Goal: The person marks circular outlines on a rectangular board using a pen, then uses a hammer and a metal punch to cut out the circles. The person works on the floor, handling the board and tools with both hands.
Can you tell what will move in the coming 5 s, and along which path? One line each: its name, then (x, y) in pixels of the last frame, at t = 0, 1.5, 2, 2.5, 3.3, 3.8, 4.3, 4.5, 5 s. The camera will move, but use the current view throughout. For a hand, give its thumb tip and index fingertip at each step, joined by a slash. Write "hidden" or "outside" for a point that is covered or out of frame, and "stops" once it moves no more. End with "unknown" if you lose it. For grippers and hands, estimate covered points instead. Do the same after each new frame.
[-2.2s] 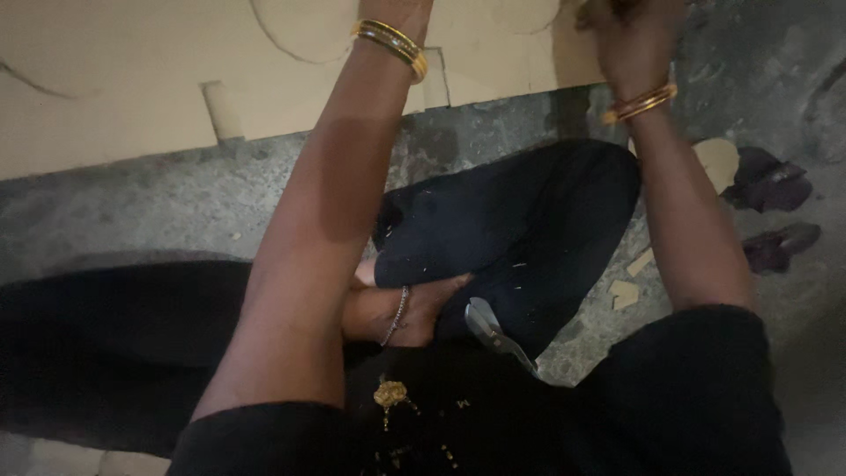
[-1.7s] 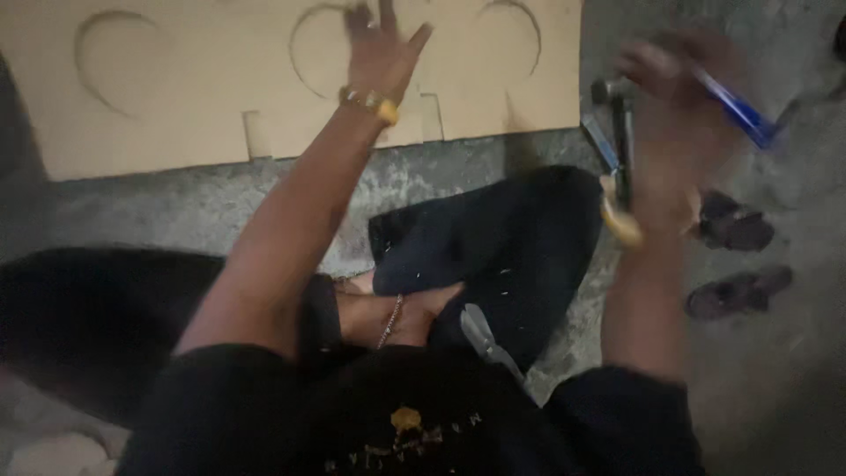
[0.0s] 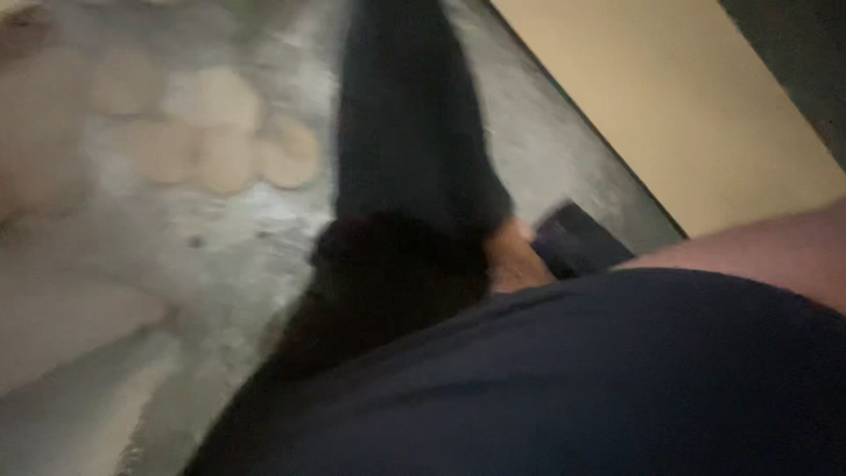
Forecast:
plain tan rectangular board: (668, 99) (668, 99) (610, 145) (599, 119) (726, 159) (665, 187) (703, 203) stops
steel hammer: (727, 336) (727, 336) (727, 336) (727, 336) (706, 355) (645, 379) stops
flat metal chisel punch: (718, 307) (718, 307) (718, 307) (718, 307) (718, 307) (718, 307) (718, 307) (697, 275) (649, 200)
tin snips with teal handles: (539, 352) (539, 352) (539, 352) (539, 352) (539, 352) (539, 352) (514, 360) (517, 405) (547, 428)
left hand: (594, 243)/(609, 206) (518, 160)/(532, 148) outside (484, 2)/outside (575, 84)/(573, 70) (520, 93)/(520, 68) (617, 359)/(630, 368) (598, 377)/(601, 374) (587, 392)/(591, 393)
right hand: (820, 399)/outside (637, 246)/(656, 232) unknown

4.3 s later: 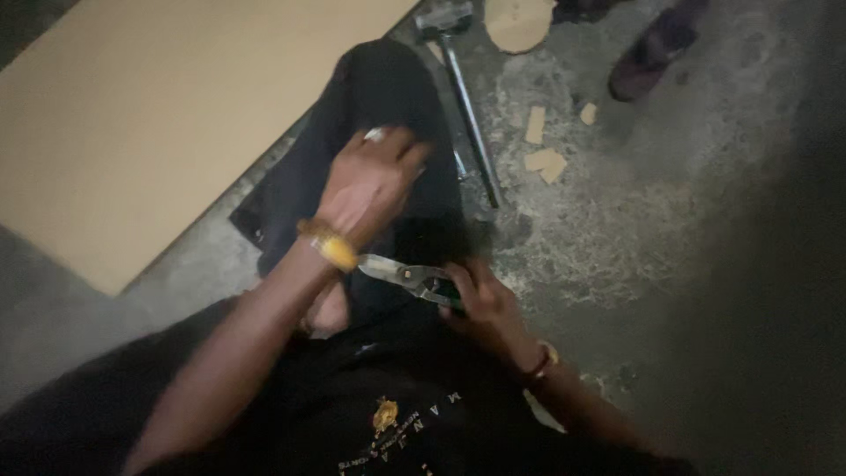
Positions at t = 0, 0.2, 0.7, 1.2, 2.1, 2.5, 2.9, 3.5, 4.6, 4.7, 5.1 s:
steel hammer: (465, 103) (465, 103) (465, 103) (463, 85) (237, 197) (192, 207) (192, 206) (188, 208) outside outside (184, 210)
flat metal chisel punch: (457, 159) (399, 156) (254, 149) (109, 141) (9, 193) (34, 208) (38, 195) (58, 188) (88, 121) (93, 120) (71, 130)
tin snips with teal handles: (423, 282) (486, 254) (504, 230) (525, 201) stops
left hand: (415, 172)/(427, 155) (464, 144)/(462, 137) (486, 149)/(489, 139) (124, 140)/(102, 127) (21, 177)/(15, 193) (29, 187)/(22, 182) (62, 188)/(38, 184) (86, 181)/(69, 178) (106, 130)/(72, 116) (106, 126)/(75, 116) (87, 133)/(51, 125)
right hand: (447, 306)/(454, 263) (492, 278)/(498, 252) (537, 145)/(548, 131) (478, 117)/(488, 110) (316, 189)/(313, 186) (256, 213)/(261, 216) (264, 229)/(273, 232) (262, 206)/(264, 217) outside unknown

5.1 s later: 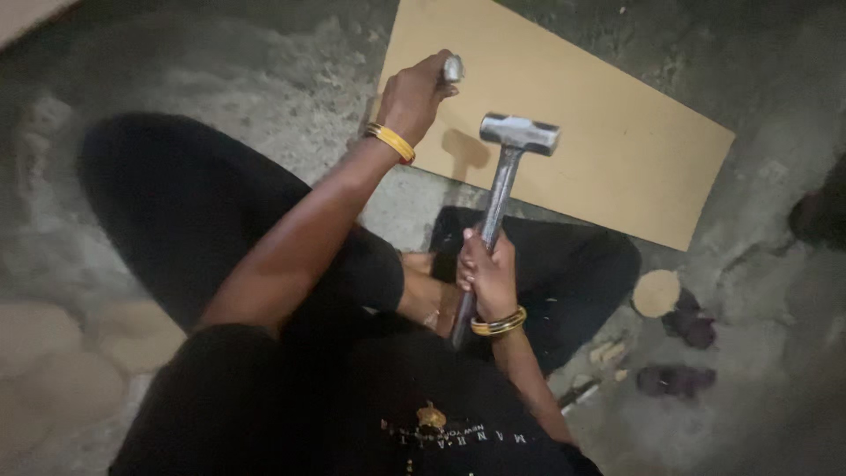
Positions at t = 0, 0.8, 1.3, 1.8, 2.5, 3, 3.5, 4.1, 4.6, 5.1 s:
steel hammer: (494, 218) (453, 227) (751, 234) (516, 176) (459, 222) (459, 213) (711, 148) (475, 228) (518, 183) (554, 128)
flat metal chisel punch: (449, 71) (400, 55) (444, 59) (435, 49) (392, 49) (414, 46) (453, 51) (402, 29) (438, 22) (470, 46)
left hand: (450, 80)/(443, 53) (406, 65)/(408, 53) (442, 67)/(447, 42) (433, 61)/(431, 54) (396, 42)/(404, 37) (428, 61)/(430, 49) (449, 61)/(449, 46) (406, 25)/(408, 17) (438, 43)/(439, 32) (448, 47)/(454, 38)
right hand: (470, 236)/(478, 242) (435, 239)/(442, 245) (690, 203)/(701, 199) (483, 208)/(493, 212) (438, 230)/(447, 235) (441, 227)/(450, 227) (772, 171)/(814, 175) (454, 234)/(463, 238) (495, 207)/(502, 209) (583, 166)/(613, 155)

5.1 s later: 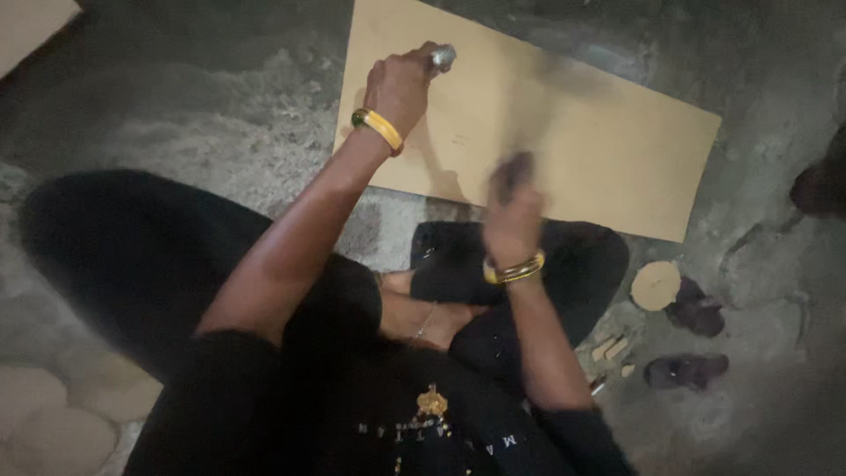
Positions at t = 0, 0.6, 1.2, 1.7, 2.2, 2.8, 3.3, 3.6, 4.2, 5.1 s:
steel hammer: (529, 139) (455, 239) (740, 234) (498, 198) (452, 252) (448, 252) (629, 227) (779, 173) (460, 261) (806, 190)
flat metal chisel punch: (439, 59) (380, 41) (444, 47) (443, 45) (392, 71) (385, 65) (442, 73) (453, 83) (399, 54) (468, 87)
left hand: (417, 63)/(422, 53) (385, 34)/(387, 26) (430, 58)/(447, 41) (429, 55)/(430, 49) (400, 80)/(401, 74) (391, 65)/(391, 55) (436, 88)/(442, 79) (434, 97)/(453, 78) (400, 49)/(401, 42) (446, 102)/(471, 84)
right hand: (561, 175)/(591, 162) (436, 252)/(448, 253) (724, 212)/(734, 211) (469, 228)/(479, 220) (432, 266)/(443, 268) (428, 267)/(438, 268) (563, 237)/(575, 235) outside (438, 268)/(447, 269) outside

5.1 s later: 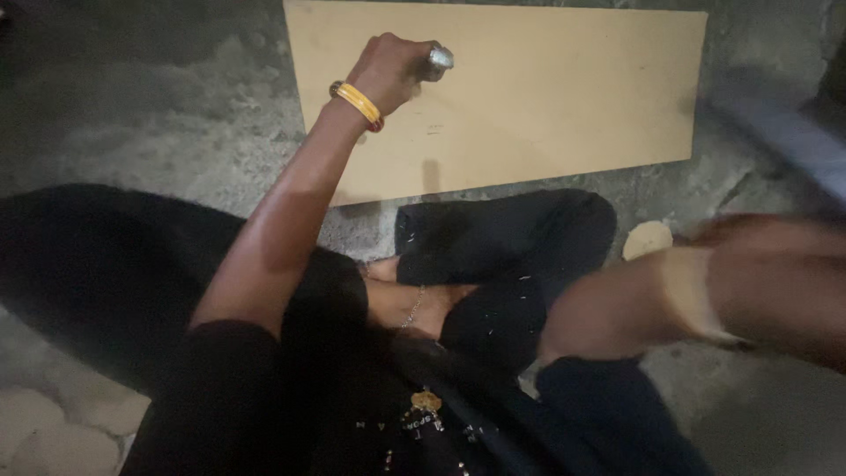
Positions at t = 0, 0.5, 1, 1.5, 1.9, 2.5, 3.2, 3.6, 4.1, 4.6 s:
steel hammer: (787, 139) (456, 238) (453, 233) (477, 226) (497, 220) (464, 248) (809, 258) (480, 251) (465, 250) (802, 251)
flat metal chisel punch: (438, 59) (406, 33) (388, 46) (450, 85) (445, 76) (399, 64) (461, 100) (437, 74) (416, 84) (460, 118)
left hand: (416, 77)/(440, 56) (431, 33)/(424, 47) (415, 17)/(401, 41) (472, 79)/(450, 94) (467, 67)/(452, 74) (417, 25)/(396, 63) (484, 99)/(466, 101) (468, 81)/(451, 83) (447, 52)/(421, 78) (488, 119)/(460, 129)
right hand: outside (437, 250)/(446, 250) (430, 255)/(440, 254) unknown

